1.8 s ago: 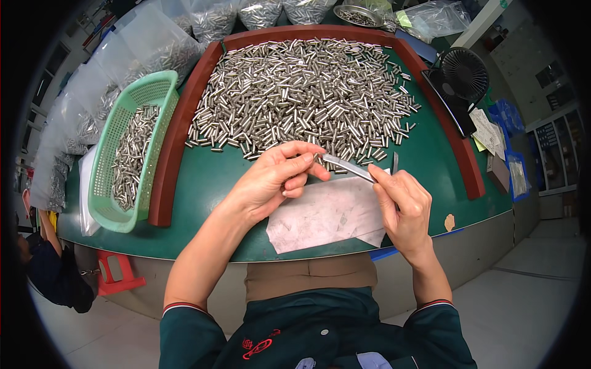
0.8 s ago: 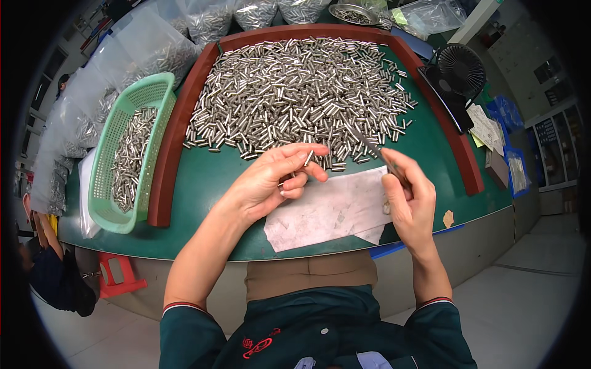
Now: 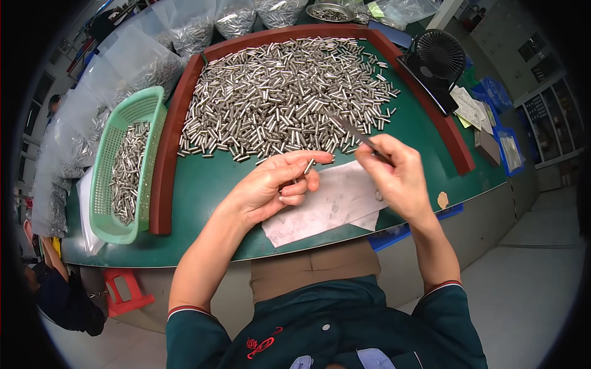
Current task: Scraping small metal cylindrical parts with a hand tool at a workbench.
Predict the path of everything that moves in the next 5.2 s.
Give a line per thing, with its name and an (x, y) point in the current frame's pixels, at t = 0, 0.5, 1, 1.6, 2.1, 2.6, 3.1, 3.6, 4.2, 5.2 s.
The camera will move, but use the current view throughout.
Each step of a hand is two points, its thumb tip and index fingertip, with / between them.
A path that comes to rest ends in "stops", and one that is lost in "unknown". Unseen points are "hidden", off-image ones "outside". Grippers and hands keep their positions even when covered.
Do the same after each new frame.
flat metal blade strip: (358, 136) (513, 256) (501, 296) (494, 220) (383, 191) (379, 186) (398, 174) (425, 179) (510, 205) hidden
small metal cylinder: (309, 167) (282, 155) (290, 157) (301, 160) (299, 156) (298, 157) (301, 157) (302, 157) hidden hidden
left hand: (306, 162)/(327, 159) (272, 152)/(284, 139) (273, 150)/(283, 133) (299, 159)/(305, 160) (296, 152)/(306, 158) (291, 153)/(304, 158) (296, 153)/(308, 155) (303, 162)/(300, 156) (283, 166)/(289, 151) (280, 146)/(290, 147)
right hand: (365, 159)/(365, 155) (497, 251)/(495, 254) (492, 291)/(488, 287) (487, 233)/(478, 233) (401, 203)/(405, 206) (393, 199)/(395, 202) (412, 195)/(407, 187) (435, 205)/(428, 186) (496, 222)/(500, 210) (467, 203)/(473, 195)

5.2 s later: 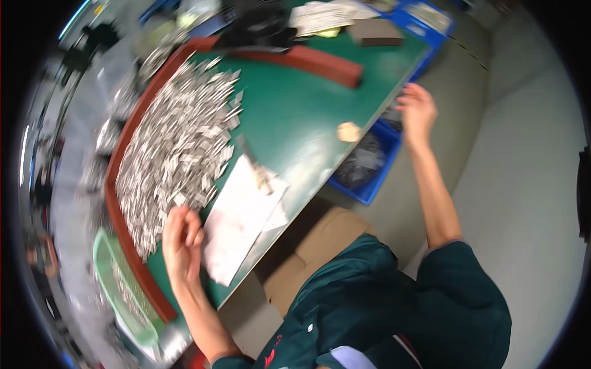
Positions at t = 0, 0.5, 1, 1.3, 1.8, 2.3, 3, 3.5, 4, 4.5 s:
scraper knife with taped handle: (256, 168) (256, 166) (268, 135) (256, 190) (220, 184) (196, 222) (194, 228) (189, 233) (183, 237) (207, 220)
small metal cylinder: hidden hidden (195, 241) (195, 238) (186, 239) (215, 240) (219, 237) (219, 237) (217, 237) (184, 244)
left hand: (174, 213)/(182, 207) (193, 228)/(194, 227) (202, 240)/(201, 240) (204, 238)/(203, 239) (186, 241)/(190, 234) (217, 244)/(207, 241) (217, 245)/(213, 247) (217, 245)/(213, 246) (216, 245)/(213, 246) (179, 246)/(184, 238)
right hand: (408, 100)/(409, 88) (257, 194)/(259, 169) (277, 148)/(267, 146) (267, 181)/(260, 186) (185, 186)/(208, 177) (188, 155)/(217, 201) (186, 171)/(207, 203) unknown

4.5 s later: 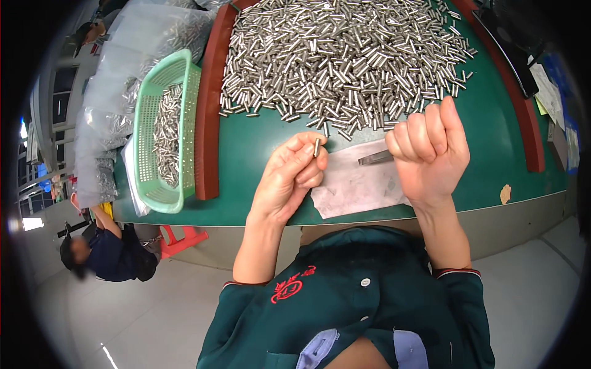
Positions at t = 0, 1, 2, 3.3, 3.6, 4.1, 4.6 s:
scraper knife with taped handle: (382, 157) (384, 158) hidden (362, 164) (357, 165) hidden hidden
small metal cylinder: hidden hidden (325, 143) (342, 167) (342, 167) (343, 167) hidden
left hand: (307, 145)/(320, 141) (325, 137)/(311, 137) (316, 138)/(328, 137) (335, 170)/(329, 171) stops

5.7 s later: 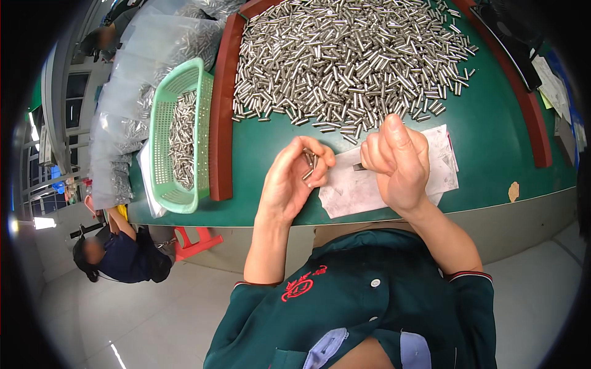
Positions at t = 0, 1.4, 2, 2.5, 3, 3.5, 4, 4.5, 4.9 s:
small metal cylinder: hidden (315, 144) (347, 171) (347, 171) (347, 171) (316, 155) (311, 153) hidden hidden
left hand: (297, 139)/(317, 149) (307, 138)/(321, 139) (342, 176)/(333, 173) (343, 175)/(336, 175) (343, 175)/(338, 175) (309, 150)/(321, 146) (301, 145)/(319, 143) (316, 135)/(310, 131) (310, 140)/(315, 141)
right hand: (392, 116)/(396, 164) (395, 114)/(398, 161) (404, 110)/(403, 158) (401, 112)/(401, 160) (381, 123)/(385, 170) (396, 116)/(396, 162) (394, 117)/(395, 161) stops

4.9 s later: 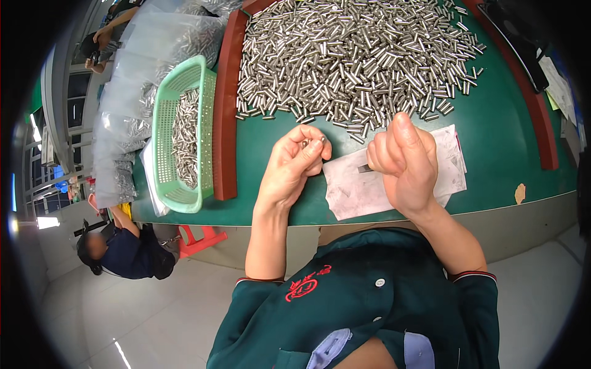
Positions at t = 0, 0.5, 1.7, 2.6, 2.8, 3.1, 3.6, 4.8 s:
small metal cylinder: (322, 140) (320, 145) (347, 170) (344, 167) (318, 157) (316, 157) hidden hidden
left hand: (316, 139)/(321, 140) (315, 140)/(326, 142) (342, 173)/(337, 172) (336, 173)/(331, 173) (317, 160)/(322, 159) (309, 154)/(323, 151) (292, 142)/(313, 154) (310, 156)/(318, 152)
right hand: (399, 118)/(404, 163) (400, 119)/(405, 163) (400, 107)/(402, 157) (386, 123)/(388, 167) (385, 123)/(389, 169) (386, 121)/(389, 168) (388, 118)/(392, 168) (390, 114)/(393, 162)

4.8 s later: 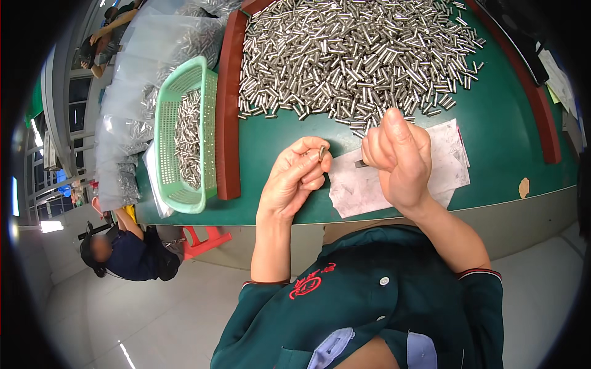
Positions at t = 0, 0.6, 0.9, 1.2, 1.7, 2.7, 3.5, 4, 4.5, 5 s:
small metal cylinder: (321, 153) (325, 155) (349, 173) (353, 171) (353, 170) (331, 159) (325, 157) (326, 158) hidden hidden
left hand: (314, 152)/(322, 149) (319, 155)/(330, 150) (348, 177)/(342, 171) (348, 175)/(339, 174) (348, 174)/(338, 175) (327, 161)/(326, 163) (317, 153)/(332, 149) (317, 152)/(328, 154) (300, 125)/(295, 124) (337, 171)/(334, 169)
right hand: (393, 109)/(397, 157) (393, 113)/(397, 160) (397, 106)/(400, 154) (410, 105)/(411, 153) (405, 106)/(408, 157) (385, 116)/(391, 161) (387, 112)/(394, 160) (385, 117)/(392, 157) unknown

